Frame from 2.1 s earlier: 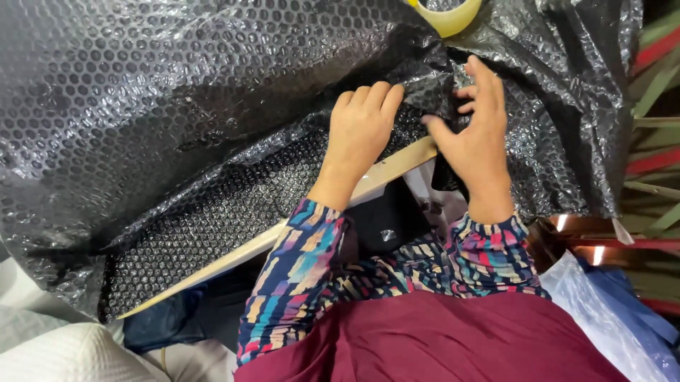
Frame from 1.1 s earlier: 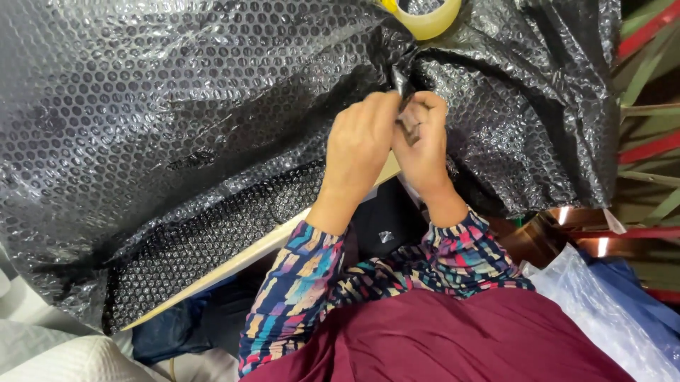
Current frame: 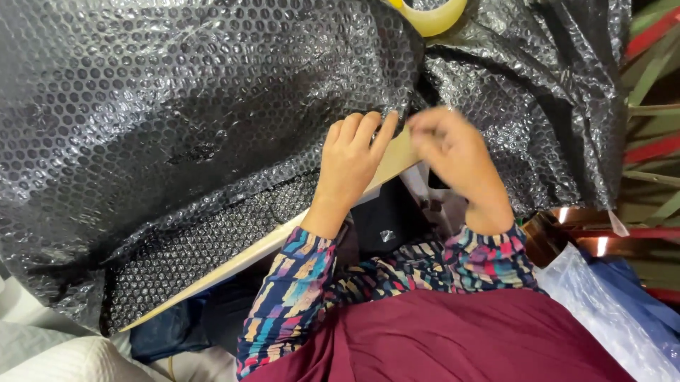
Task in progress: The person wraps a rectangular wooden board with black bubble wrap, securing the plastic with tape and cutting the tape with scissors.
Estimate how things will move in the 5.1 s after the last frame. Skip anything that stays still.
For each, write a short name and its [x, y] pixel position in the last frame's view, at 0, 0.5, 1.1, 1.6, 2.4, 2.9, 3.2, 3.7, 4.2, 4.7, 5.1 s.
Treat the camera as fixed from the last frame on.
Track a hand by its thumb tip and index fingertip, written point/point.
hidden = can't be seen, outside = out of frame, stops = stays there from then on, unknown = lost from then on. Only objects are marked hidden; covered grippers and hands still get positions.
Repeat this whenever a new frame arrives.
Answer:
black bubble wrap bundle: [210, 122] [213, 119] [213, 121] [206, 126] [201, 106] [197, 113] [207, 145] stops
roll of clear tape: [431, 13] [431, 13] [431, 13] [431, 13] outside outside outside [271, 144] [220, 209] [205, 222] [211, 229]
yellow-handled scissors: [394, 3] [394, 3] [394, 3] [394, 3] outside outside outside [278, 165] [185, 249] [260, 180] [237, 206]
left hand: [375, 124]/[392, 117] [376, 125]/[391, 117] [383, 130]/[371, 99] [382, 136]/[364, 102] [395, 121]/[373, 84] [399, 119]/[376, 107] [426, 67]/[420, 29] [281, 178]/[274, 137] [229, 233]/[217, 204] [235, 268]/[205, 215] [229, 255]/[211, 216]
right hand: [411, 139]/[413, 125] [389, 63]/[395, 54] [389, 86]/[416, 61] [388, 88]/[386, 85] [405, 17]/outside outside outside [326, 166]/[303, 132] [243, 217]/[218, 220] [305, 166]/[287, 156] [299, 167]/[266, 166]

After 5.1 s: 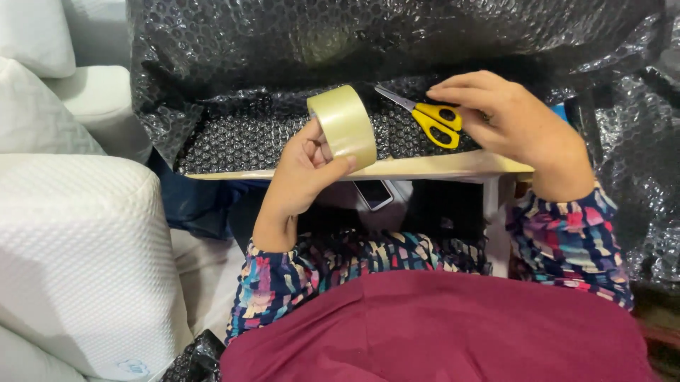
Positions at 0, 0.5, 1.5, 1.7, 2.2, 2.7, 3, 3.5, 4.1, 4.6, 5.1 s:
roll of clear tape: [343, 127] [349, 150] [346, 156] [344, 154] [348, 158] [348, 168] [345, 169] [345, 165] [349, 164] [344, 164] [342, 163]
yellow-handled scissors: [423, 115] [436, 147] [436, 147] [436, 147] [436, 147] [436, 147] [436, 147] [436, 147] [420, 115] [426, 117] [429, 124]
left hand: [357, 161]/[351, 114] [361, 176]/[359, 143] [363, 165]/[341, 137] [361, 164]/[339, 134] [363, 177]/[330, 128] [332, 147]/[332, 152] [333, 145]/[343, 166] [333, 138]/[349, 136] [343, 151]/[350, 140] [347, 148]/[350, 137] [345, 145]/[348, 131]
right hand: [460, 113]/[429, 95] [368, 155]/[367, 152] [353, 144]/[353, 150] [353, 137]/[353, 144] [352, 122]/[354, 129] [347, 131]/[343, 135] [348, 126]/[336, 120] [370, 120]/[373, 93] [442, 127]/[444, 117] [459, 123]/[445, 108] [453, 134]/[430, 113]

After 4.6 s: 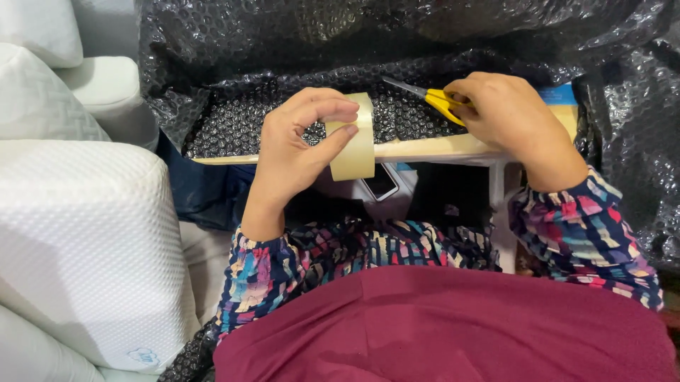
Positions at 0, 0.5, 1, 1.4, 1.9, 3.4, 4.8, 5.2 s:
yellow-handled scissors: [431, 98] [435, 102] [433, 113] [437, 139] [443, 129] [432, 126] [430, 128] [427, 128]
left hand: [354, 125]/[357, 113] [352, 122]/[355, 107] [354, 123]/[354, 101] [356, 125]/[358, 104] [355, 126]/[362, 113] [361, 128]/[369, 112] [362, 127]/[373, 114] [365, 128]/[377, 117]
right hand: [464, 106]/[449, 92] [458, 116]/[435, 96] [441, 150]/[425, 114] [444, 168]/[428, 133] [457, 158]/[437, 119] [450, 137]/[427, 118] [449, 150]/[427, 122] [444, 149]/[424, 124]

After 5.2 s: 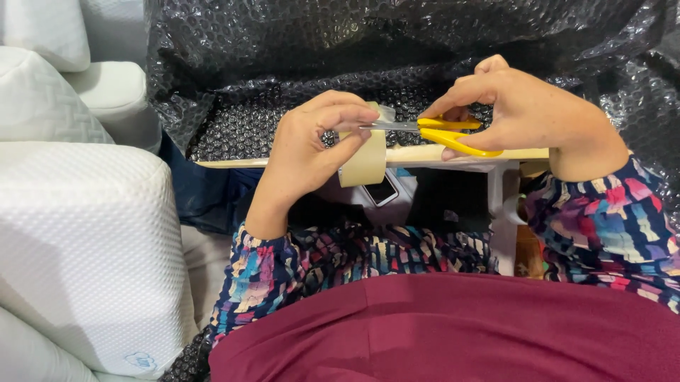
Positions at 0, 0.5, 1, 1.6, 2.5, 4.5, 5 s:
roll of clear tape: [362, 146] [362, 147] [361, 147] [360, 147] [493, 90] hidden outside
yellow-handled scissors: [428, 129] [421, 128] [415, 127] [430, 118] [435, 115] [501, 104] [443, 121]
small piece of clear tape: hidden hidden hidden [374, 91] outside outside [467, 35]
left hand: [367, 130]/[379, 119] [366, 131]/[378, 120] [365, 131]/[381, 120] [365, 132]/[373, 90] [555, 34]/outside [525, 52]/outside [441, 78]/[468, 35]
right hand: [444, 151]/[425, 127] [440, 142]/[419, 125] [432, 145]/[412, 123] [444, 137]/[422, 114] [438, 120]/[437, 106] outside [429, 138]/[433, 114]

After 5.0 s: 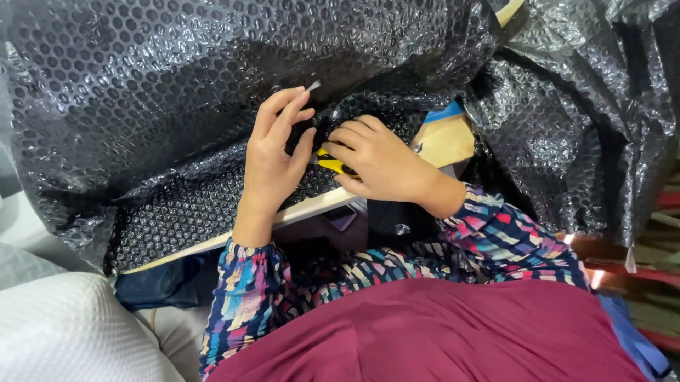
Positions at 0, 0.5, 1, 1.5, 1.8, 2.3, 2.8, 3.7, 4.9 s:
black bubble wrap bundle: [239, 85] [239, 85] [239, 85] [239, 85] [239, 85] [241, 101] [251, 100] [260, 107] [270, 96]
yellow-handled scissors: [331, 161] [415, 132] [470, 100] [488, 96] stops
small piece of clear tape: [312, 86] [339, 91] [361, 112] [199, 159] [29, 203] [31, 191] [81, 178] [168, 212] [245, 63]
left hand: [311, 127]/[308, 89] [332, 131]/[334, 96] [350, 145]/[355, 118] [213, 191]/[190, 172] [106, 220]/[40, 214] [116, 220]/[34, 203] [155, 210]/[80, 189] [203, 236]/[164, 222] [253, 105]/[233, 80]
right hand: [333, 175]/[330, 151] [430, 148]/[413, 118] [486, 105]/[480, 83] [341, 144]/[331, 132] [220, 208]/[196, 198] [179, 216]/[164, 181] [284, 220]/[270, 190] [394, 154]/[388, 146] [354, 163]/[335, 152]

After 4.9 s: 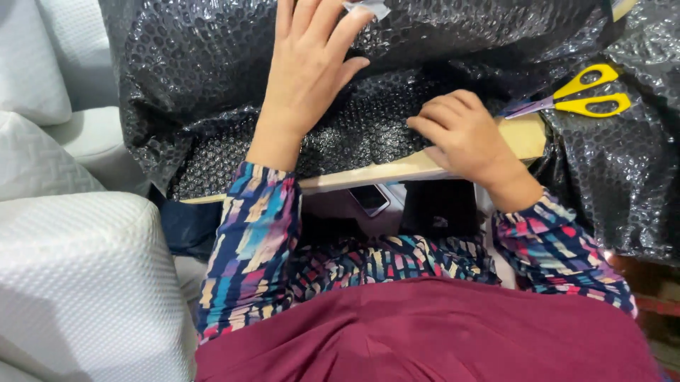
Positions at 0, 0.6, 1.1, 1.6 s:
black bubble wrap bundle: [356, 58] [364, 47] [361, 29] [355, 25]
small piece of clear tape: [372, 8] [357, 30] [347, 22] [336, 13]
left hand: [357, 56]/[363, 20] [350, 60]/[354, 33] [339, 47]/[343, 29] [330, 23]/[326, 10]
right hand: [429, 137]/[415, 121] [402, 100]/[406, 107] [397, 39]/[412, 43] [393, 8]/[408, 18]

